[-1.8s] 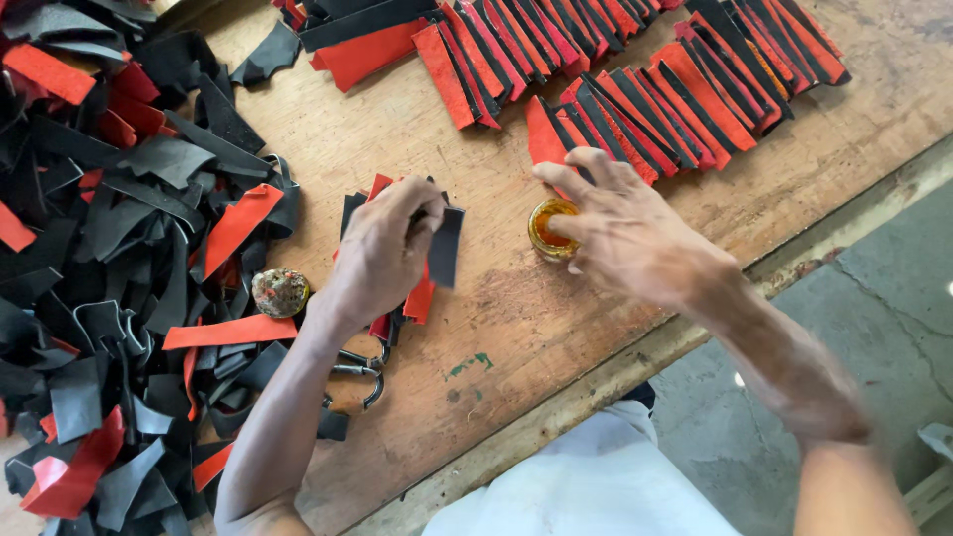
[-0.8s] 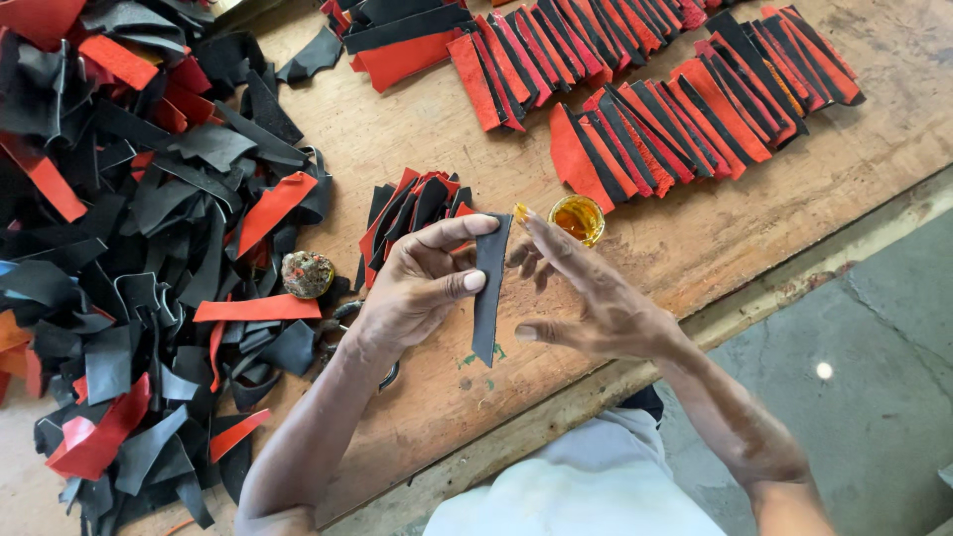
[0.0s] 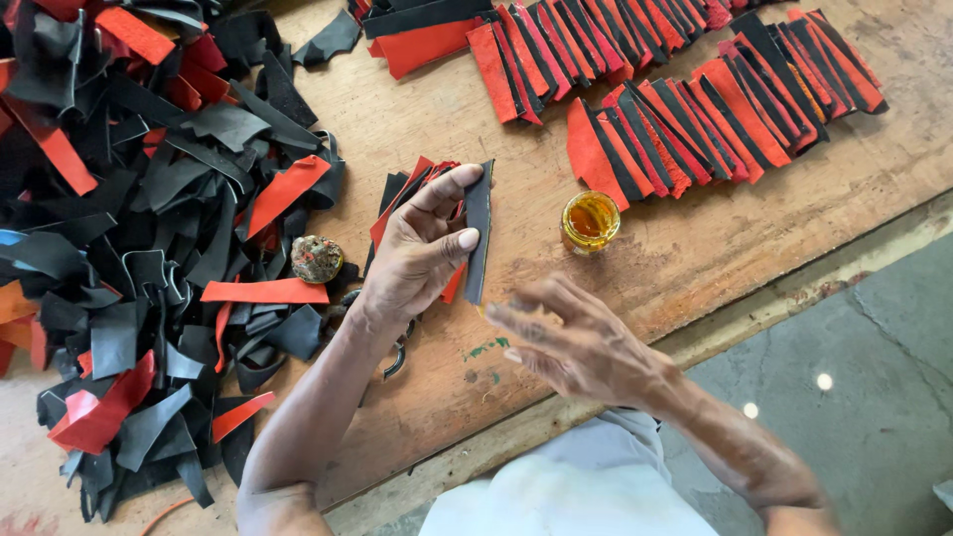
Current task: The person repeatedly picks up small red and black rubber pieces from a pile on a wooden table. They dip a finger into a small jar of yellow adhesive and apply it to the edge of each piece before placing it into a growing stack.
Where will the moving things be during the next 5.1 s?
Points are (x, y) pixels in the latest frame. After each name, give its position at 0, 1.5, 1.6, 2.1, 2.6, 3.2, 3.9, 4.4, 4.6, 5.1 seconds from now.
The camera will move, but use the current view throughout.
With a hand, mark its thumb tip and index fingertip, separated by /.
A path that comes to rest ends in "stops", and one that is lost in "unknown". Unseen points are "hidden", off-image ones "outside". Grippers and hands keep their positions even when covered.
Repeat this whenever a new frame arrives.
black rubber strip: (478, 231) (445, 186) (454, 151) (473, 57) (477, 73) stops
orange-red rubber strip: (454, 280) (454, 280) (454, 280) (454, 280) (454, 280) (454, 280) (468, 252) (487, 298) (492, 304) (486, 269)
left hand: (473, 238)/(474, 173) (453, 184)/(445, 150) (446, 148)/(449, 129) (467, 67)/(475, 52) (466, 82)/(478, 72) (468, 229)/(483, 191) (449, 237)/(447, 221) (469, 274)/(480, 232) (477, 281)/(490, 236) (474, 284)/(479, 202)
right hand: (503, 360)/(482, 303) (540, 356)/(486, 340) (543, 335)/(516, 305) (602, 291)/(598, 243) (608, 289)/(613, 235) (614, 281)/(605, 208) (623, 292)/(628, 241) (527, 345)/(537, 239) (524, 339)/(538, 229) (517, 345)/(499, 273)

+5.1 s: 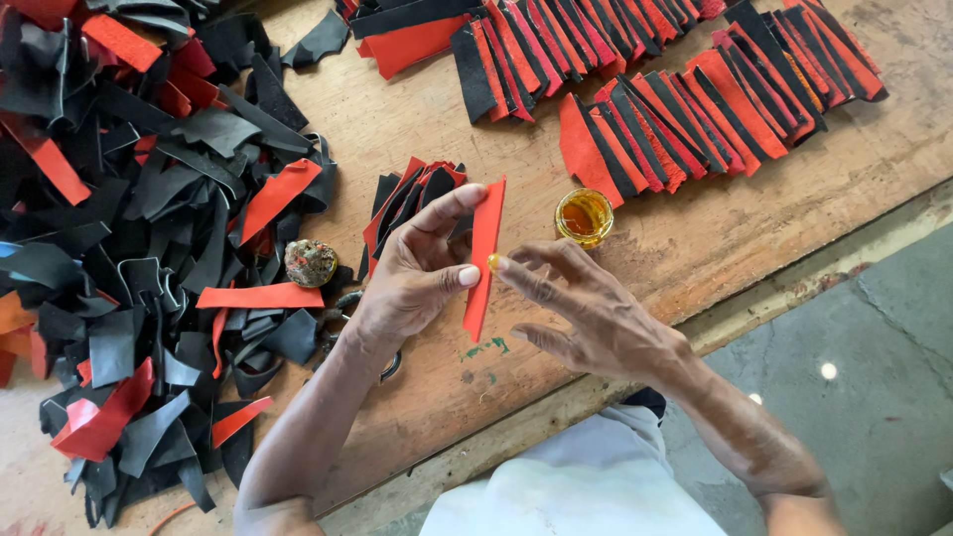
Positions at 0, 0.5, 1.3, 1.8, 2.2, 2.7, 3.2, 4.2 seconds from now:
orange-red rubber strip: (484, 258) (473, 238) (485, 264) (485, 278) (492, 289) (463, 168) (460, 54) (469, 58)
left hand: (473, 275)/(477, 194) (465, 261)/(458, 178) (473, 292)/(483, 200) (473, 299)/(487, 207) (479, 311)/(500, 216) (464, 184)/(456, 142) (452, 60)/(462, 47) (487, 105)/(479, 82)
right hand: (518, 336)/(498, 264) (503, 344)/(482, 284) (529, 303)/(489, 299) (535, 290)/(522, 246) (540, 261)/(553, 181) (531, 363)/(485, 344) (585, 314)/(564, 270) (587, 314)/(571, 258)

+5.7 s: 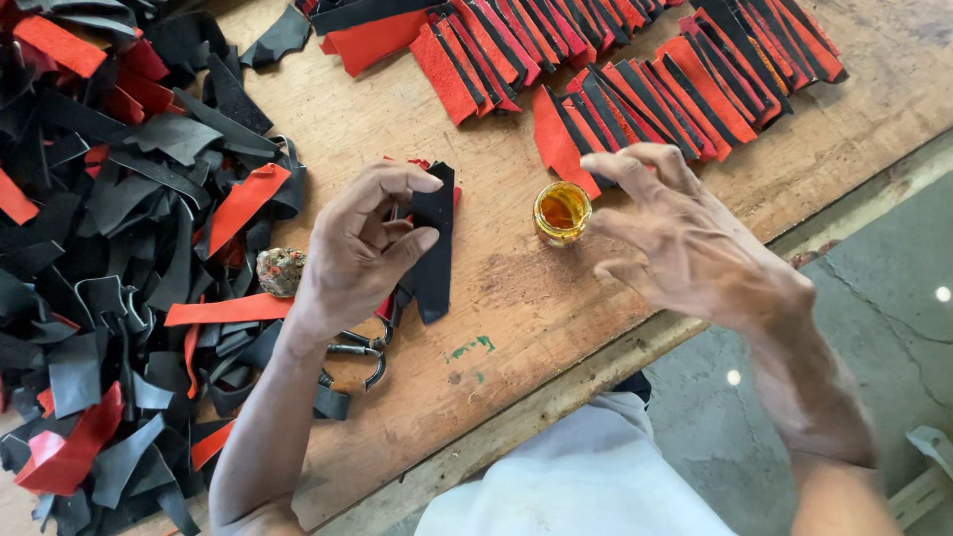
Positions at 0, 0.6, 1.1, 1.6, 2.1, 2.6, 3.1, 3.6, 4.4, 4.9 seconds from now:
long tapered black rubber strip: (433, 243) (467, 292) (467, 270) (459, 253) (470, 287) (462, 271) (461, 266) (466, 274) (466, 252) (411, 105)
left hand: (432, 240)/(430, 200) (462, 283)/(471, 231) (459, 271)/(464, 208) (453, 255)/(447, 193) (463, 288)/(469, 224) (457, 272)/(459, 210) (452, 262)/(452, 206) (456, 272)/(463, 215) (456, 256)/(460, 201) (398, 133)/(401, 122)
right hand: (601, 274)/(597, 229) (521, 328)/(521, 222) (514, 343)/(486, 290) (505, 355)/(468, 333) (528, 280)/(489, 265) (506, 333)/(469, 312) (577, 277)/(578, 222) (533, 289)/(531, 214) (510, 348)/(460, 330) (544, 351)/(513, 323)

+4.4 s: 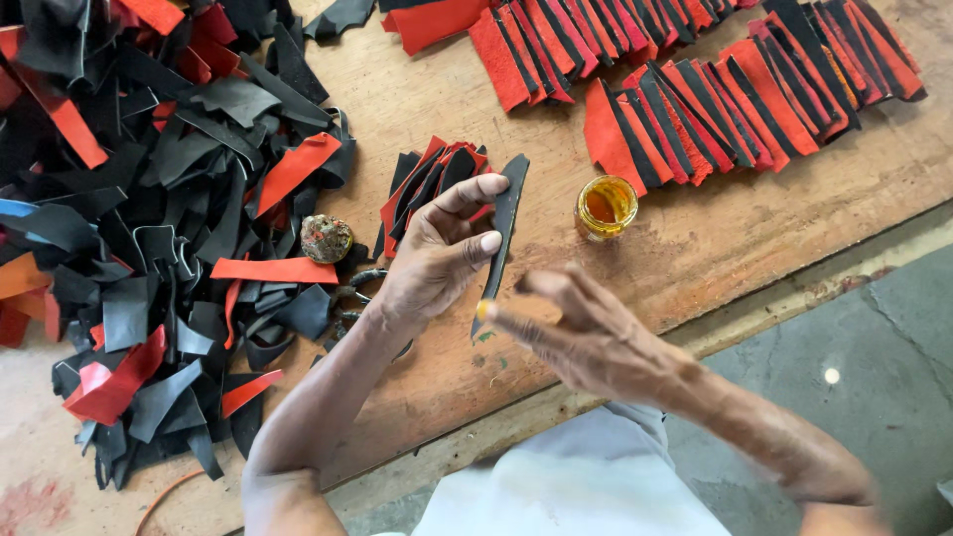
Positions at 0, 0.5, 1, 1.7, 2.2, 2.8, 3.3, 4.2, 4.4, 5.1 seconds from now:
long tapered black rubber strip: (502, 238) (458, 94) (482, 50) stops
crimson tapered rubber strip: hidden (468, 231) (468, 231) (468, 231) (483, 208) (484, 236) (505, 273) (486, 216) (490, 214) (478, 203)
left hand: (493, 241)/(502, 186) (446, 114)/(452, 102) (485, 65)/(487, 59) (478, 126)/(493, 114) (479, 201)/(495, 187) (480, 227)/(486, 185) (496, 267)/(512, 210) (484, 250)/(474, 156) (490, 260)/(479, 152) (483, 254)/(461, 143)
right hand: (534, 339)/(488, 315) (569, 345)/(543, 313) (591, 318)/(574, 274) (642, 266)/(638, 198) (622, 244)/(592, 198) (694, 236)/(770, 158) (546, 323)/(565, 192) (525, 361)/(503, 302) (521, 336)/(515, 257) (519, 324)/(498, 285)

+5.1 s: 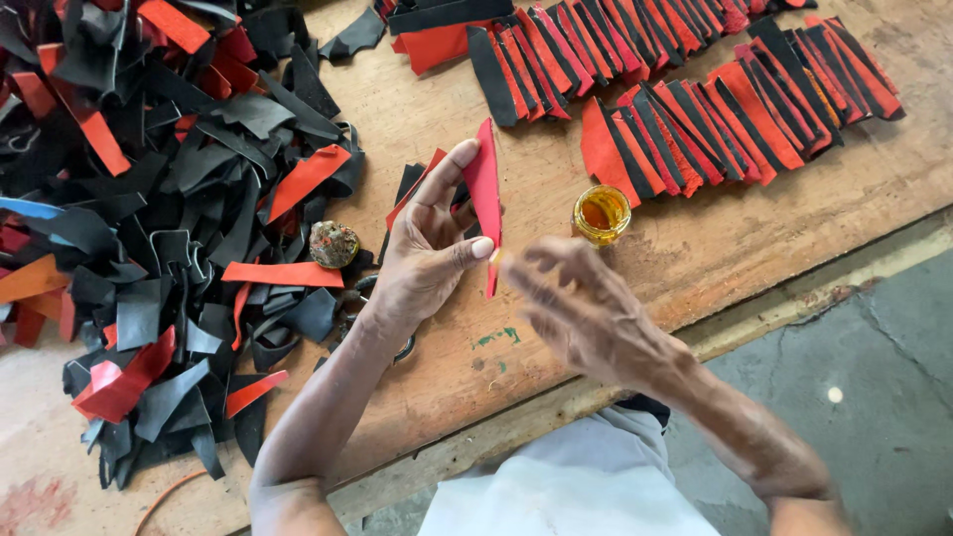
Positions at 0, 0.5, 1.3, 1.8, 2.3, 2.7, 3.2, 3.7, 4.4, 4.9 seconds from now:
crimson tapered rubber strip: (485, 204) (497, 237) (501, 255) (499, 236) (471, 142) (457, 68) (493, 83) stops
black rubber strip: hidden hidden hidden hidden (469, 229) (469, 229) (469, 229) (469, 229) (480, 225) (488, 222)
left hand: (489, 248)/(472, 146) (484, 242)/(495, 173) (489, 261)/(514, 191) (490, 248)/(503, 176) (453, 147)/(455, 132) (455, 81)/(465, 63) (492, 83)/(493, 54) (504, 87)/(499, 46) (496, 187)/(494, 181) (458, 265)/(478, 213)
right hand: (521, 322)/(502, 279) (561, 269)/(510, 258) (557, 260)/(520, 233) (536, 305)/(503, 269) (574, 334)/(537, 300) (601, 313)/(582, 268) (615, 306)/(604, 251) (620, 304)/(611, 247) (643, 269)/(640, 203) (619, 259)/(605, 215)

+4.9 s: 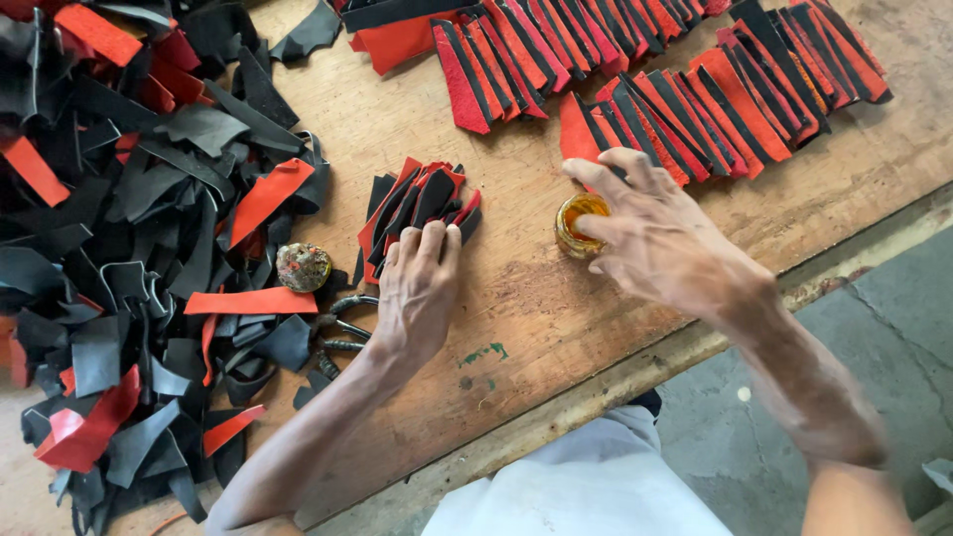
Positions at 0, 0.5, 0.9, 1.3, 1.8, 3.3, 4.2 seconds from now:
black rubber strip: (460, 234) (472, 245) (435, 250) (484, 294) (486, 284) (483, 306) (436, 186)
left hand: (433, 281)/(448, 226) (441, 259)/(456, 251) (428, 247)/(423, 229) (477, 305)/(489, 242) (474, 302)/(483, 231) (472, 316)/(484, 243) (440, 201)/(432, 173)
right hand: (598, 268)/(580, 223) (623, 276)/(622, 233) (613, 324)/(637, 266) (527, 354)/(551, 236) (510, 358)/(513, 260) (514, 283)/(504, 231) (547, 357)/(515, 331)

